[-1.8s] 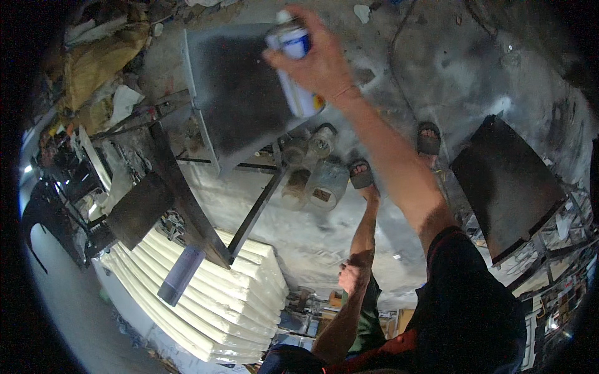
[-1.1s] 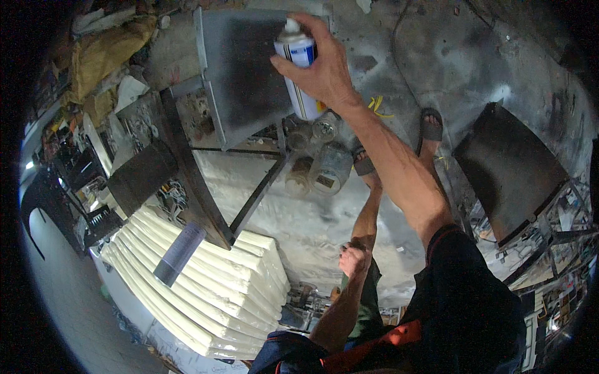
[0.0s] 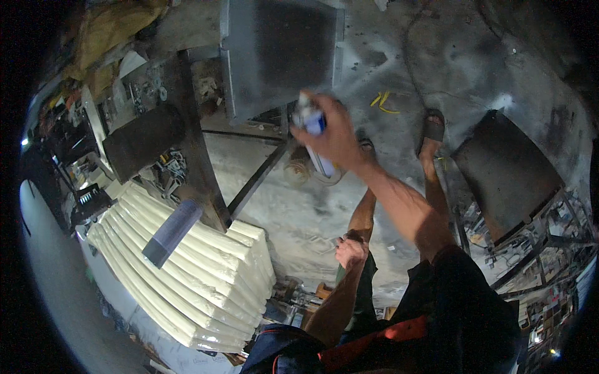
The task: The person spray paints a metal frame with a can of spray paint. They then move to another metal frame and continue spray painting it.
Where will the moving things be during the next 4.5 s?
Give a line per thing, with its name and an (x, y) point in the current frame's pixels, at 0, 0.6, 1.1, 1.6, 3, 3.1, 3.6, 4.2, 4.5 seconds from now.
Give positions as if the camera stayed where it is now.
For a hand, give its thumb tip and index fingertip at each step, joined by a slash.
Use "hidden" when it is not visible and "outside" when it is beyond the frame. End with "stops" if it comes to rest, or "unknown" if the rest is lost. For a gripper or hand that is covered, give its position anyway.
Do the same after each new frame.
white and blue spray paint can: (318, 138) (318, 158) (323, 118) (312, 55) (347, 48) (361, 58) (367, 92) (364, 85) (356, 124)
left hand: (363, 240)/(345, 236) (359, 242)/(347, 238) (358, 239)/(346, 239) (365, 244)/(354, 245) (385, 255)/(376, 261) (385, 254)/(375, 260) (384, 253)/(373, 260) (378, 253)/(369, 259) (376, 253)/(367, 258)
right hand: (296, 131)/(304, 93) (298, 157)/(296, 123) (304, 108)/(315, 72) (285, 40)/(307, 3) (331, 41)/(335, 14) (340, 44)/(345, 19) (349, 83)/(355, 57) (346, 77)/(358, 52) (342, 110)/(350, 87)

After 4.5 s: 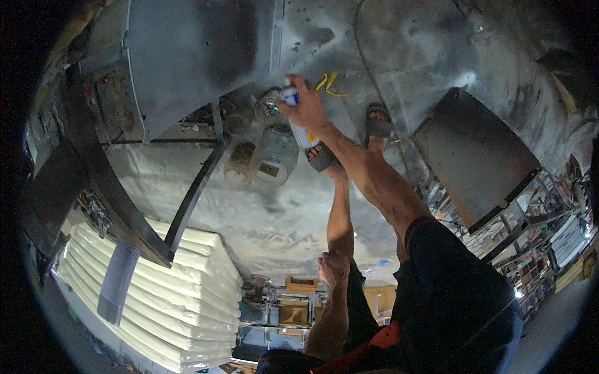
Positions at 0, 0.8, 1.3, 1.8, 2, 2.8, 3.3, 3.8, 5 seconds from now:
white and blue spray paint can: (299, 116) (295, 120) (296, 125) (232, 151) (261, 152) (286, 115) (282, 129) (286, 58) (310, 59)
right hand: (281, 102)/(290, 74) (276, 114)/(276, 83) (273, 126)/(261, 97) (215, 153)/(189, 128) (240, 152)/(221, 124) (262, 108)/(266, 74) (257, 123)/(254, 86) (260, 44)/(277, 2) (291, 41)/(316, 16)

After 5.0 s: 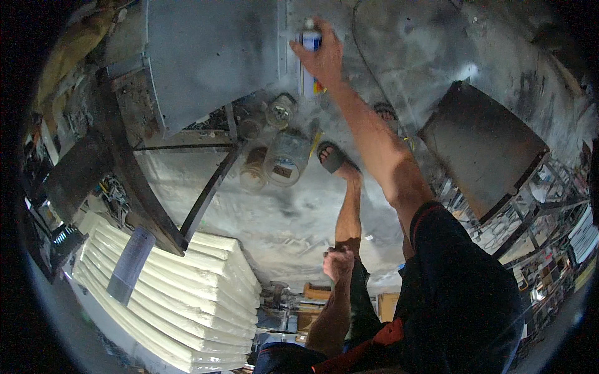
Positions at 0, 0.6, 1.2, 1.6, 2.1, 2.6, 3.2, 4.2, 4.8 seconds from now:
white and blue spray paint can: (312, 59) (317, 85) (318, 72) (307, 54) (295, 34) (303, 95) (302, 125) (448, 258) (484, 297)
left hand: (346, 247)/(335, 254) (342, 246)/(333, 254) (342, 247)/(333, 254) (342, 245)/(333, 253) (343, 248)/(334, 253) (345, 248)/(335, 252) (344, 241)/(336, 247) (311, 248)/(304, 237) (456, 68)/(414, 16)
right hand: (293, 44)/(313, 20) (298, 72)/(312, 46) (298, 58)/(314, 34) (285, 42)/(299, 14) (274, 23)/outside (282, 84)/(287, 52) (280, 117)/(280, 85) (454, 237)/(478, 223) (496, 284)/(494, 290)

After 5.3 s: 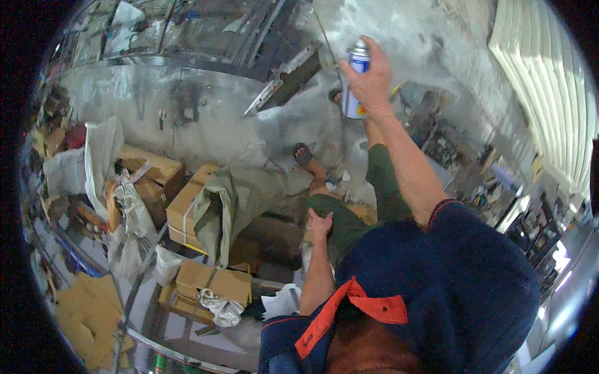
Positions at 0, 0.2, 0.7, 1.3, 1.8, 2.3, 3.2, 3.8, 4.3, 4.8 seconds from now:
white and blue spray paint can: (356, 81) (322, 131) (355, 89) (305, 130) (282, 146) (260, 172) (307, 134) (292, 157) (326, 112) (333, 103)
left hand: (332, 213)/(308, 207) (325, 225)/(299, 216) (322, 227)/(295, 217) (304, 215)/(290, 217) (302, 215)/(288, 217) (304, 219)/(292, 222) (307, 224)/(293, 228) (302, 220)/(285, 218) stops
right hand: (341, 63)/(362, 39) (306, 118)/(318, 94) (345, 69)/(369, 52) (294, 115)/(314, 97) (270, 134)/(279, 115) (249, 167)/(248, 148) (302, 123)/(321, 108) (282, 151)/(289, 132) (321, 102)/(339, 90) (328, 92)/(347, 83)

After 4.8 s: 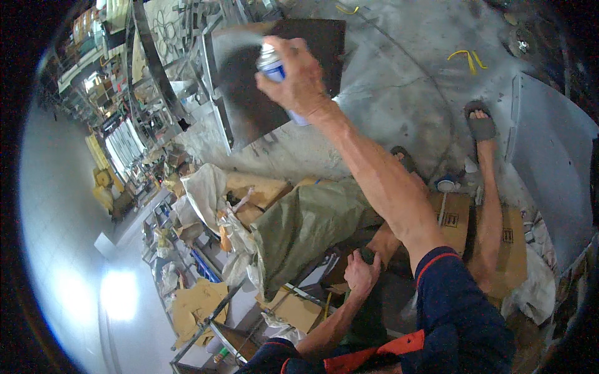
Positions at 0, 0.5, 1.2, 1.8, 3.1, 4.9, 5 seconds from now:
white and blue spray paint can: (284, 84) (251, 97) (291, 85) (277, 84) (361, 55) (353, 148) (331, 159)
right hand: (260, 76)/(265, 41) (225, 94)/(228, 50) (268, 71)/(283, 37) (255, 81)/(257, 45) (347, 40)/(359, 17) (342, 144)/(337, 123) (318, 160)/(311, 138)

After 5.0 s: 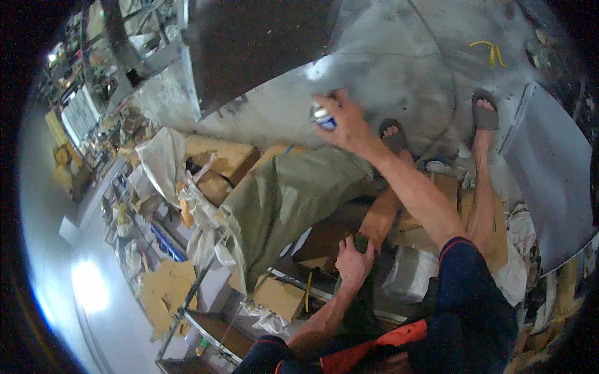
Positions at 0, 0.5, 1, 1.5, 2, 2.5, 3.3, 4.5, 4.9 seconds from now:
white and blue spray paint can: (334, 126) (304, 146) (305, 140) (321, 121) (369, 87) (290, 157) (300, 161) (323, 121) (337, 91)
right hand: (316, 126)/(312, 97) (289, 155)/(271, 132) (293, 147)/(276, 125) (311, 121)/(300, 99) (353, 72)/(367, 46) (264, 152)/(261, 108) (277, 157)/(272, 123) (293, 119)/(300, 76) (309, 76)/(334, 36)

